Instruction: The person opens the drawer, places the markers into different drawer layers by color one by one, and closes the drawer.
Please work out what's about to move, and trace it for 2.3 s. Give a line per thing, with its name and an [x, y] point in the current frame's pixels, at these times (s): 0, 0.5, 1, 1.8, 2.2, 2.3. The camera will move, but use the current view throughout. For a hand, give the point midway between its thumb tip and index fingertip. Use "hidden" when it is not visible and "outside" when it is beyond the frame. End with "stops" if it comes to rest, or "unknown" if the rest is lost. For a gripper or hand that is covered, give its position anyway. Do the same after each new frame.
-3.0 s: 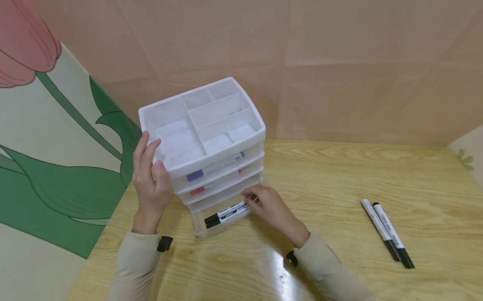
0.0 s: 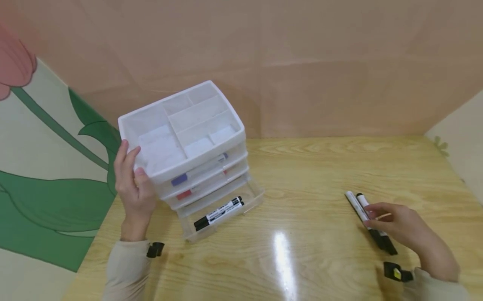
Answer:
black-capped marker with gray end: [365, 219] [363, 219] [348, 223] [339, 210] [334, 207] [332, 204]

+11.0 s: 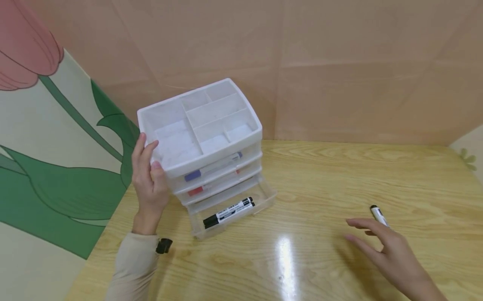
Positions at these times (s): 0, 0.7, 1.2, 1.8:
black-capped whiteboard marker: [385, 227] [385, 227] [385, 227] [391, 237]

